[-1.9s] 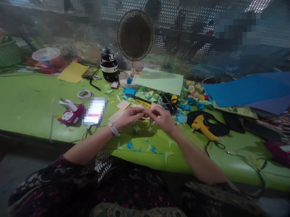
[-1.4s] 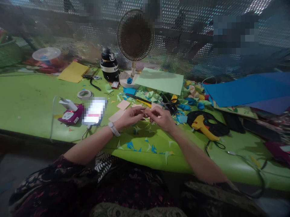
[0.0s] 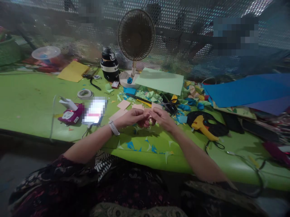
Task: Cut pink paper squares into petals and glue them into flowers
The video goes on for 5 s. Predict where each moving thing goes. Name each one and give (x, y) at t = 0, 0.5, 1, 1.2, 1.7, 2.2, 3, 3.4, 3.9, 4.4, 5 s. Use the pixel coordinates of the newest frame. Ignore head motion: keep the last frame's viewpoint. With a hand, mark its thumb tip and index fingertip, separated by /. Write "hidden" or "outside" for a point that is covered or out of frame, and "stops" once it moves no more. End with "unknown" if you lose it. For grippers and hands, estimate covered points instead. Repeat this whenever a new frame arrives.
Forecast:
black-handled scissors: (167, 102) (167, 102) (167, 102) (167, 102) (171, 104) (170, 93) (174, 90) (156, 104) (152, 109) stops
folded pink paper piece: (147, 114) (149, 112) (145, 111) (145, 111) (145, 110) (144, 109) (140, 101) stops
left hand: (150, 115)/(148, 121) (148, 111)/(145, 116) (148, 110)/(145, 116) (148, 111)/(146, 117) (148, 111)/(145, 116) (148, 110)/(146, 115) (142, 102)/(140, 106) (141, 100)/(138, 103) stops
right hand: (148, 112)/(151, 118) (149, 111)/(154, 117) (175, 106)/(173, 102) (176, 107)/(174, 103) (179, 104)/(176, 102) (179, 101)/(174, 99) (174, 98)/(171, 97) (158, 110)/(156, 110) (150, 113)/(151, 113) (149, 114)/(150, 115) (148, 114)/(150, 116)

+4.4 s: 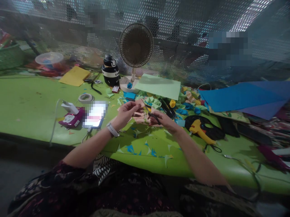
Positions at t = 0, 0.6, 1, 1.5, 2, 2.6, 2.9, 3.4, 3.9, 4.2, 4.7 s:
folded pink paper piece: (140, 104) (140, 104) (140, 104) (140, 105) (141, 106) (141, 108) (142, 110) stops
right hand: (148, 118)/(149, 119) (148, 118)/(150, 119) (148, 119)/(151, 120) (147, 119)/(151, 121) (148, 119)/(152, 121) (148, 119)/(153, 122) (148, 120)/(152, 122) (148, 120)/(152, 122) (147, 121)/(151, 122) (146, 121)/(151, 122) (148, 118)/(155, 119)

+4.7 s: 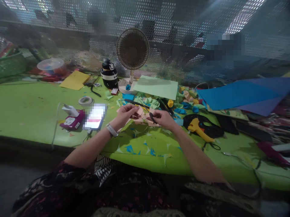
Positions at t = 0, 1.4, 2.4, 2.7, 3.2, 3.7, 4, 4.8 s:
black-handled scissors: (151, 115) (168, 108) (165, 106) stops
folded pink paper piece: (140, 111) (135, 106) (145, 116) (145, 117) hidden hidden hidden hidden
pink paper square: hidden hidden hidden hidden (137, 114) (137, 114) (137, 114) (143, 111)
left hand: (139, 107)/(137, 110) (140, 109)/(137, 110) (145, 119)/(142, 123) (146, 118)/(144, 123) (145, 145)/(137, 148) (146, 145)/(139, 147) (146, 145)/(140, 145) (147, 133)/(145, 136)
right hand: (146, 118)/(154, 119) (172, 110)/(173, 111) (148, 116)/(147, 116) (146, 117)/(145, 114) (144, 121)/(144, 121) (135, 118)/(136, 114) (136, 115)/(136, 116) (142, 110)/(144, 112)

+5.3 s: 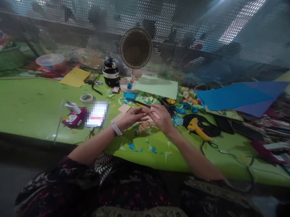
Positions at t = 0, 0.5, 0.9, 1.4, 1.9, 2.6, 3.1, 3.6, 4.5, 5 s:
left hand: (148, 114)/(149, 111) (147, 112)/(147, 114) (147, 112)/(147, 113) (147, 111)/(147, 113) (146, 111)/(147, 106) (148, 114)/(146, 109) (146, 113)/(144, 108) (147, 115)/(147, 109) (146, 111)/(146, 114) (149, 113)/(145, 117)
right hand: (149, 113)/(148, 113) (148, 115)/(149, 113) (150, 114)/(149, 113) (153, 111)/(154, 112) (146, 114)/(146, 119) (148, 117)/(151, 120) (150, 114)/(152, 118) (150, 115)/(153, 119) (150, 114)/(151, 119) (152, 111)/(153, 117)

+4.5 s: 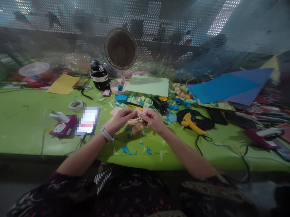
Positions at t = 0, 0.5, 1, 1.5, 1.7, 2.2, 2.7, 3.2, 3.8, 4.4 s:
left hand: (136, 112)/(137, 115) (139, 114)/(136, 118) (135, 112)/(135, 116) (137, 114)/(137, 117) (139, 115)/(138, 117) (140, 117)/(142, 116) (139, 117)/(142, 118) (139, 117)/(142, 119) (138, 117)/(142, 119) (138, 118)/(138, 121)
right hand: (140, 115)/(142, 120) (141, 112)/(144, 118) (143, 117)/(140, 111) (141, 120)/(136, 119) (140, 118)/(138, 117) (141, 114)/(141, 114) (140, 115)/(142, 116) (140, 116)/(141, 116) (139, 116)/(141, 117) (139, 115)/(144, 121)

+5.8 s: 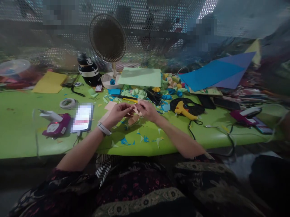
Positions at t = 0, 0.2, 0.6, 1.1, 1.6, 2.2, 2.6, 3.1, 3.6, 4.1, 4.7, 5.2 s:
black-handled scissors: (152, 96) (152, 96) (152, 96) (152, 96) (152, 96) (153, 97) (146, 105) (138, 109) stops
pink paper square: (135, 108) (132, 106) (126, 101) (121, 97) (119, 94) (124, 97) (127, 100) stops
left hand: (135, 108)/(133, 110) (133, 106)/(131, 108) (129, 102)/(126, 105) (123, 97)/(122, 100) (120, 94)/(119, 97) (125, 99)/(124, 99) (126, 101)/(126, 103) (128, 101)/(127, 103) (128, 101)/(127, 103) (128, 101)/(128, 103) stops
right hand: (135, 104)/(139, 109) (142, 97)/(145, 105) (154, 90)/(155, 91) (171, 88)/(173, 89) (164, 96)/(163, 95) (160, 100)/(162, 100) (145, 107)/(147, 105) (135, 113)/(140, 114) stops

